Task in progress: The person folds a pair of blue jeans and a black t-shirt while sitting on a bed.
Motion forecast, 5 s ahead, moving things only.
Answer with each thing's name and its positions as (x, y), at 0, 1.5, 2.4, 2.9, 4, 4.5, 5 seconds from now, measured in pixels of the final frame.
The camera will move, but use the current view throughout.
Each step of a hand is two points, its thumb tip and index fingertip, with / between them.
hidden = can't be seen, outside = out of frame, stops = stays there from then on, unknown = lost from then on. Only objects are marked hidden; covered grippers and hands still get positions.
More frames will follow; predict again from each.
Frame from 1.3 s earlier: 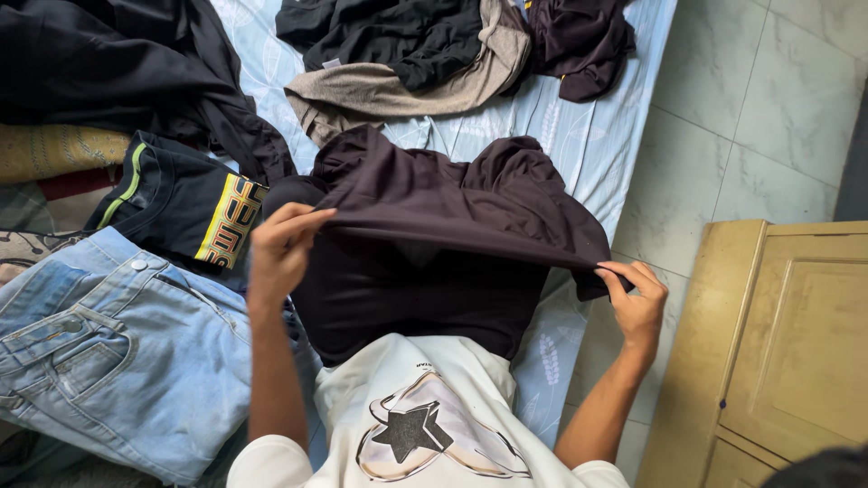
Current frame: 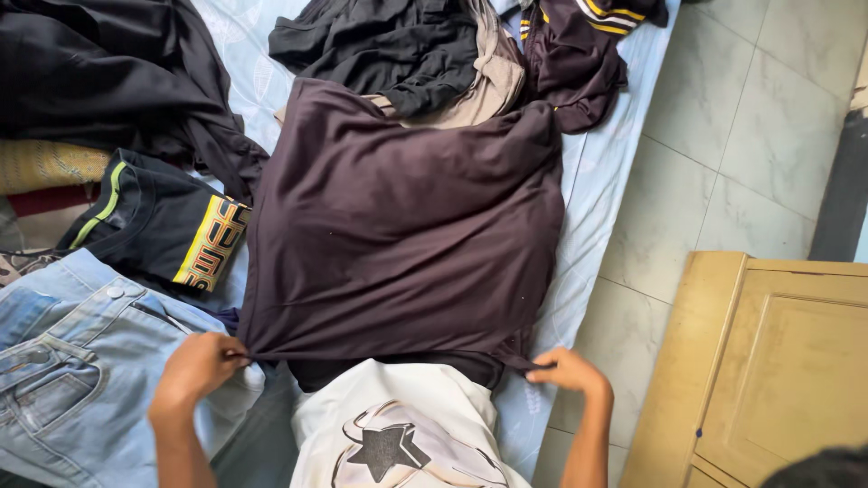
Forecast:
dark maroon-black t-shirt: (407, 230) (413, 223) (411, 227) (409, 257) (471, 274) (467, 295) (460, 253)
left hand: (241, 361)/(245, 356) (335, 88)/(322, 57) (301, 255)/(262, 226) (261, 326)/(221, 304) (374, 378)/(376, 371) (313, 421)/(332, 393) (321, 261)/(322, 270)
right hand: (533, 379)/(533, 375) (550, 144)/(575, 145) (443, 329)/(449, 305) (493, 387)/(489, 362) (684, 395)/(686, 391) (662, 399)/(660, 392) (638, 245)/(642, 234)

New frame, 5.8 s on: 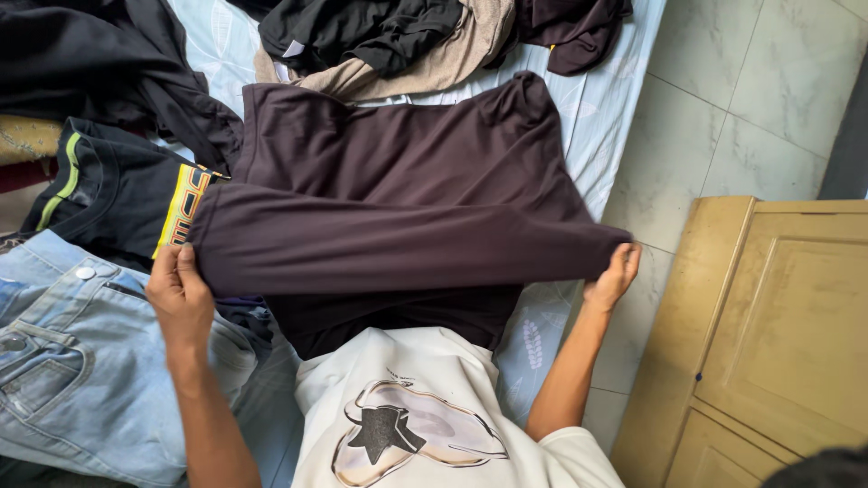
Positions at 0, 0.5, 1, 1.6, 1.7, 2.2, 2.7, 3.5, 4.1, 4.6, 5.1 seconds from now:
dark maroon-black t-shirt: (400, 197) (394, 216) (389, 217) (389, 219) (391, 219) (386, 222) (383, 224) (380, 222) (375, 211) (400, 206) (387, 217)
left hand: (185, 246)/(193, 258) (259, 247)/(234, 212) (521, 275)/(526, 257) (488, 250)/(490, 224) (488, 247)/(482, 218) (503, 246)/(503, 242) (472, 263)/(466, 243) (501, 230)/(487, 226) (396, 210)/(390, 188) (313, 144)/(304, 119) (224, 179)/(225, 164)
right hand: (624, 245)/(617, 243) (582, 241)/(586, 229) (585, 183)/(576, 182) (553, 277)/(576, 252) (551, 270)/(574, 243) (562, 271)/(570, 260) (525, 274)/(526, 269) (494, 300)/(499, 296) (487, 203)/(487, 203) (506, 136)/(506, 120) (564, 198)/(559, 180)

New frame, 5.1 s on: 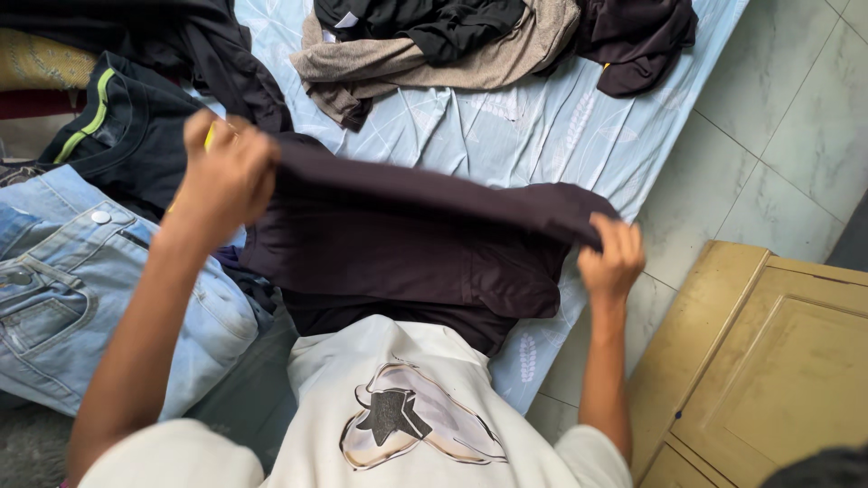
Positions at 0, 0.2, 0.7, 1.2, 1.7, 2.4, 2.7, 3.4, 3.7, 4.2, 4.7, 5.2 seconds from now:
dark maroon-black t-shirt: (420, 230) (414, 252) (399, 265) (407, 265) (406, 259) (398, 269) (387, 270) (387, 271) (391, 273) (395, 277) (400, 269) (401, 271)
left hand: (264, 171)/(268, 156) (267, 260)/(279, 228) (226, 216)/(209, 198) (219, 195)/(179, 193) (551, 308)/(555, 290) (554, 310)/(564, 296) (548, 294)/(558, 292) (552, 286)/(546, 282) (564, 308)/(561, 297) (600, 386)/(613, 386) (572, 332)/(589, 308) (520, 277)/(515, 281)
right hand: (596, 235)/(594, 217) (560, 299)/(563, 279) (581, 265)/(576, 251) (599, 262)/(591, 263) (597, 309)/(587, 319) (590, 310)/(589, 299) (581, 319)/(579, 304) (581, 324)/(586, 321) (627, 356)/(627, 352) (617, 345)/(611, 348) (645, 310)/(638, 305) (591, 231)/(583, 220)

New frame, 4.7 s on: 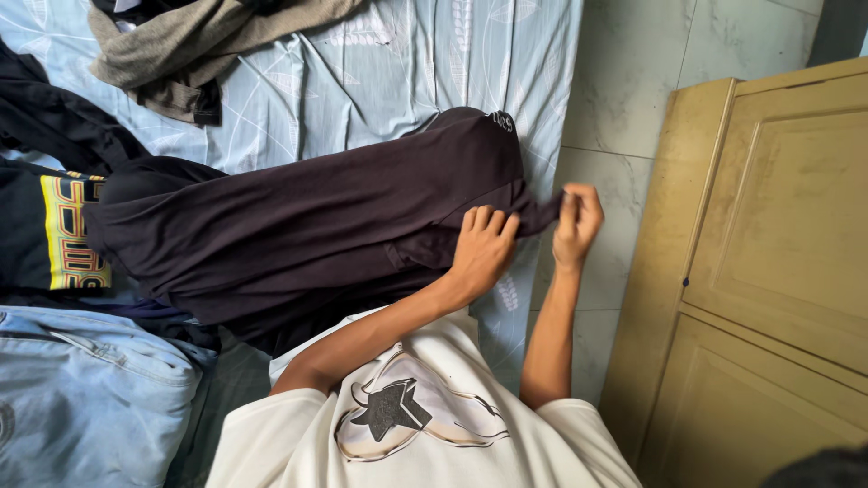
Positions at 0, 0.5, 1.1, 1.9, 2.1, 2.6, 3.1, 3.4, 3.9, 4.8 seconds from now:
dark maroon-black t-shirt: (312, 224) (305, 222) (298, 235) (315, 230) (318, 230) (373, 215) (368, 215) (348, 221) (346, 200) (371, 214)
left hand: (507, 237)/(514, 207) (435, 196)/(433, 203) (385, 185)/(359, 170) (131, 224)/(104, 243) (156, 247)/(132, 233) (279, 208)/(242, 188) (257, 213)/(262, 211) (239, 219)/(307, 221) (267, 131)/(309, 122) (324, 232)/(292, 200)
right hand: (572, 193)/(565, 191) (482, 121)/(471, 114) (465, 190)/(473, 166) (220, 233)/(212, 191) (240, 229)/(234, 190) (391, 199)/(372, 188) (357, 222)/(355, 177) (311, 241)/(301, 190) (320, 199)/(307, 164) (376, 220)/(387, 183)

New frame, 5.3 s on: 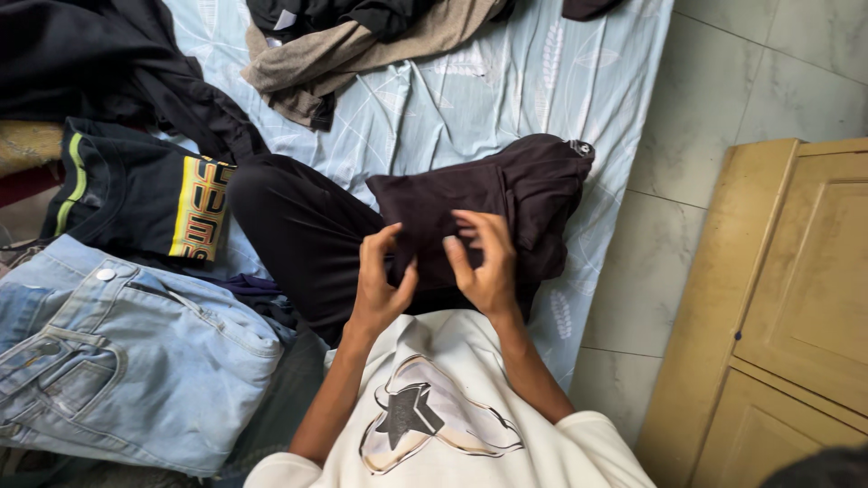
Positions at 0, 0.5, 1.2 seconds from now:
dark maroon-black t-shirt: (475, 210) (558, 214) (584, 166)
left hand: (410, 262)/(396, 225) (560, 277)/(579, 250) (588, 190)/(574, 163)
right hand: (457, 233)/(471, 205) (596, 225)/(585, 208) (604, 180)/(597, 175)

